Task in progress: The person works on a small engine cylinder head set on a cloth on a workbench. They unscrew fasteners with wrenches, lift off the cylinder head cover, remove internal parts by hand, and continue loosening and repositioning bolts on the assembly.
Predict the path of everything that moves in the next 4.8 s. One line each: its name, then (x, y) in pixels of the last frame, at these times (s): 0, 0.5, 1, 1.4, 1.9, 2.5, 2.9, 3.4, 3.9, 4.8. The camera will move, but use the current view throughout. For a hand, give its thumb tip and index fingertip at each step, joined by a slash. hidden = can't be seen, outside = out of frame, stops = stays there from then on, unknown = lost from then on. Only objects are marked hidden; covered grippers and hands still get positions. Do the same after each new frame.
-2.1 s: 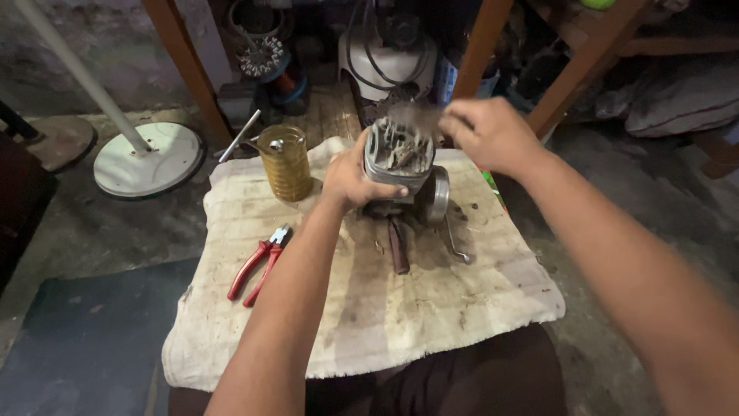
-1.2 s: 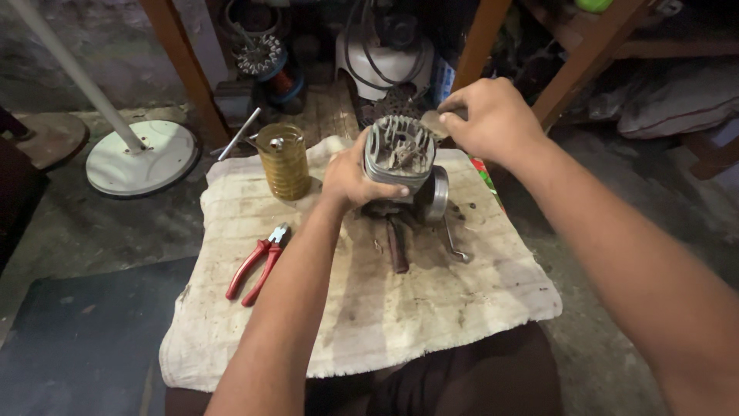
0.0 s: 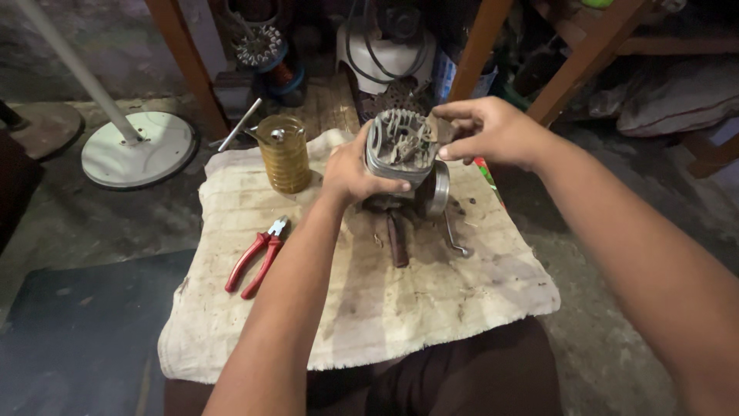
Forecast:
bent metal bracket: (440, 128) (445, 129) (439, 89) (433, 114) (425, 114) (416, 123) (418, 114) (415, 108) stops
small dark nut: (462, 211) (462, 211) (462, 211) (462, 211) (462, 211) (462, 211) (462, 211) (461, 207) (419, 146) (419, 147)
right hand: (446, 156)/(437, 114) (437, 134)/(439, 118) (468, 108)/(473, 73) (455, 97)/(441, 90) (440, 103)/(426, 94) (427, 107)/(412, 99) (441, 124)/(429, 99) (456, 215)/(456, 204) (428, 149)/(429, 137) (422, 153)/(427, 143)

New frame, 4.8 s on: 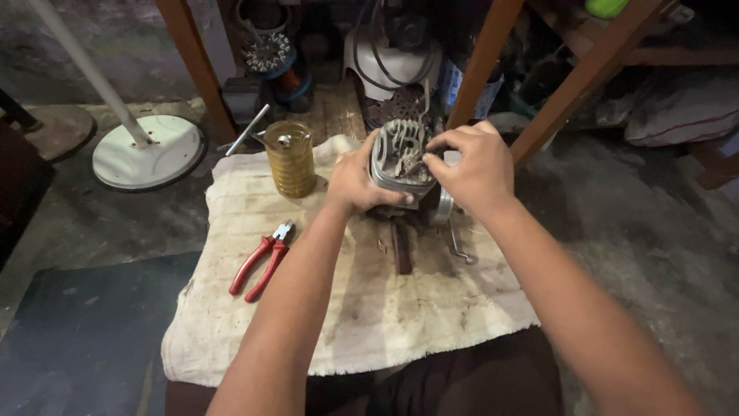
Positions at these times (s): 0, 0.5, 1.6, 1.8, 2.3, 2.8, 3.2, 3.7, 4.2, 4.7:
left hand: (406, 203)/(380, 128) (405, 202)/(379, 127) (423, 124)/(416, 103) (423, 131)/(414, 106) (425, 132)/(412, 112) stops
right hand: (427, 159)/(433, 150) (426, 157)/(429, 147) (427, 161)/(436, 152) (431, 162)/(435, 151) (425, 165)/(435, 155) (436, 157)/(439, 141) (431, 158)/(441, 135) (427, 161)/(434, 139) stops

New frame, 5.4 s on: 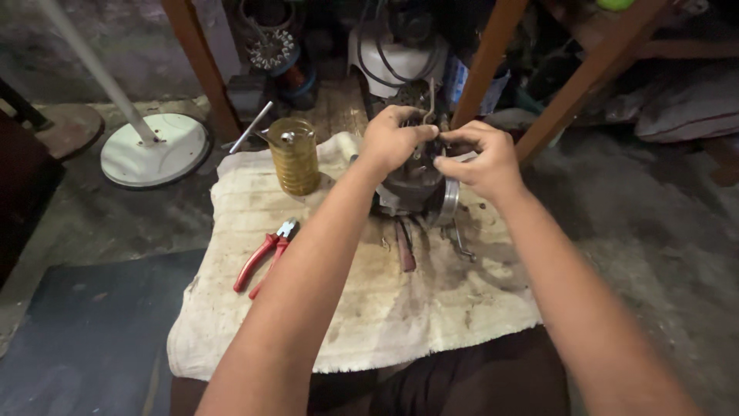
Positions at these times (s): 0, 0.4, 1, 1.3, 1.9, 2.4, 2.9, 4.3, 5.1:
small dark nut: hidden hidden hidden (468, 195) (435, 122) (438, 122) (438, 126) (438, 123) (434, 132)
left hand: (431, 130)/(416, 115) (432, 128)/(419, 115) (431, 126)/(419, 114) (429, 120)/(417, 117) (425, 113)/(416, 115) (429, 113)/(420, 117) (427, 114)/(418, 116) (420, 112)/(416, 118) (411, 187)/(395, 120)
right hand: (437, 163)/(442, 139) (438, 161)/(446, 138) (432, 159)/(442, 138) (470, 199)/(465, 181) (441, 129)/(438, 121) (438, 128)/(435, 122) (439, 130)/(437, 129) (461, 112)/(439, 124) (443, 110)/(437, 133)

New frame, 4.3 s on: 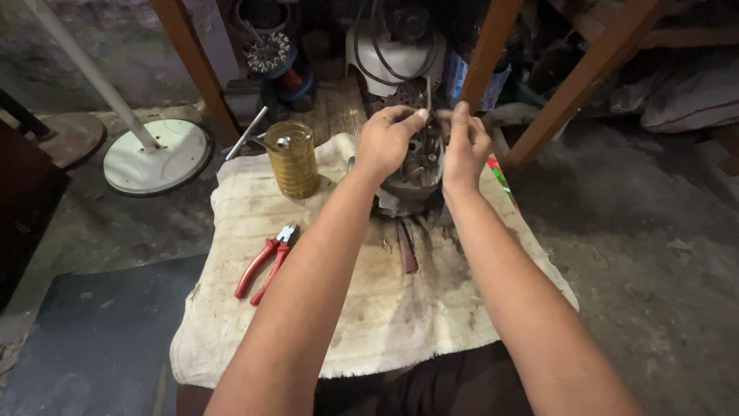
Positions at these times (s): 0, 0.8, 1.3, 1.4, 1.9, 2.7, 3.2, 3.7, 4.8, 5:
silver offset ring wrench: (460, 233) (460, 233) (460, 233) (460, 233) (493, 192) (496, 95) (491, 99) (499, 115) (483, 137) (508, 193)
left hand: (420, 110)/(416, 116) (412, 186)/(395, 119) (410, 179)/(394, 119) (412, 174)/(396, 117) (409, 163)/(395, 119) (410, 165)/(396, 122) (410, 169)/(395, 125) (405, 176)/(391, 131) (405, 169)/(392, 130) (404, 164)/(391, 126)
right hand: (462, 109)/(440, 121) (443, 107)/(438, 131) (471, 123)/(469, 138) (460, 173)/(470, 169) (485, 170)/(472, 169) (446, 116)/(465, 110) (444, 118)/(457, 111) (440, 127)/(452, 127) (457, 129)/(460, 149) (490, 166)/(487, 159)

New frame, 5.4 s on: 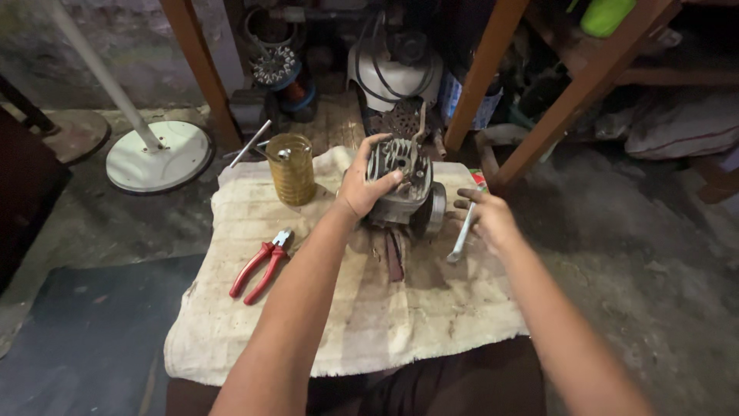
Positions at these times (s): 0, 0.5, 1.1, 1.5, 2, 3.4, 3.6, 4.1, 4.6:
silver offset ring wrench: (468, 223) (488, 201) (477, 143) (485, 130) (488, 135) (470, 110) (486, 142) (481, 177) (485, 118)
left hand: (399, 177)/(388, 138) (402, 179)/(390, 139) (402, 177)/(391, 136) (403, 180)/(391, 138) (404, 199)/(392, 136) (407, 217)/(393, 136) (407, 213)/(393, 134) (407, 209)/(394, 130) (408, 215)/(395, 136)
right hand: (464, 205)/(457, 190) (487, 210)/(483, 201) (466, 118)/(459, 135) (442, 138)/(445, 138) (441, 138)/(442, 137) (436, 140)/(437, 133) (436, 141)/(447, 155) (454, 131)/(450, 153) (444, 131)/(445, 128)

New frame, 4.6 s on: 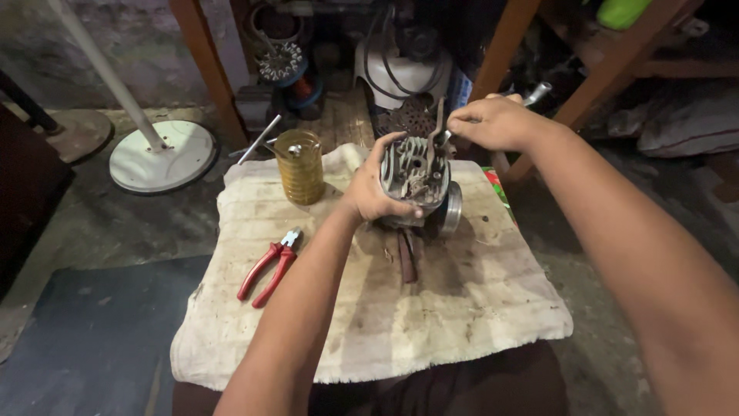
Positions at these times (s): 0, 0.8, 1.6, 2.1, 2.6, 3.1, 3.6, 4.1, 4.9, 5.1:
silver offset ring wrench: (495, 116) (456, 205) (500, 113) (495, 165) (504, 151) (497, 118) (513, 184) (419, 203) (442, 197) (490, 138)
left hand: (417, 215)/(402, 134) (416, 211)/(403, 131) (418, 214)/(404, 133) (419, 212)/(403, 132) (420, 201)/(404, 125) stops
right hand: (452, 129)/(452, 126) (436, 150)/(441, 171) (450, 135)/(453, 129) (449, 142)/(462, 154) (459, 137)/(464, 148) (446, 144)/(457, 136) (458, 159)/(474, 157) (427, 206)/(408, 196) (440, 177)/(434, 173) (487, 116)/(478, 136)

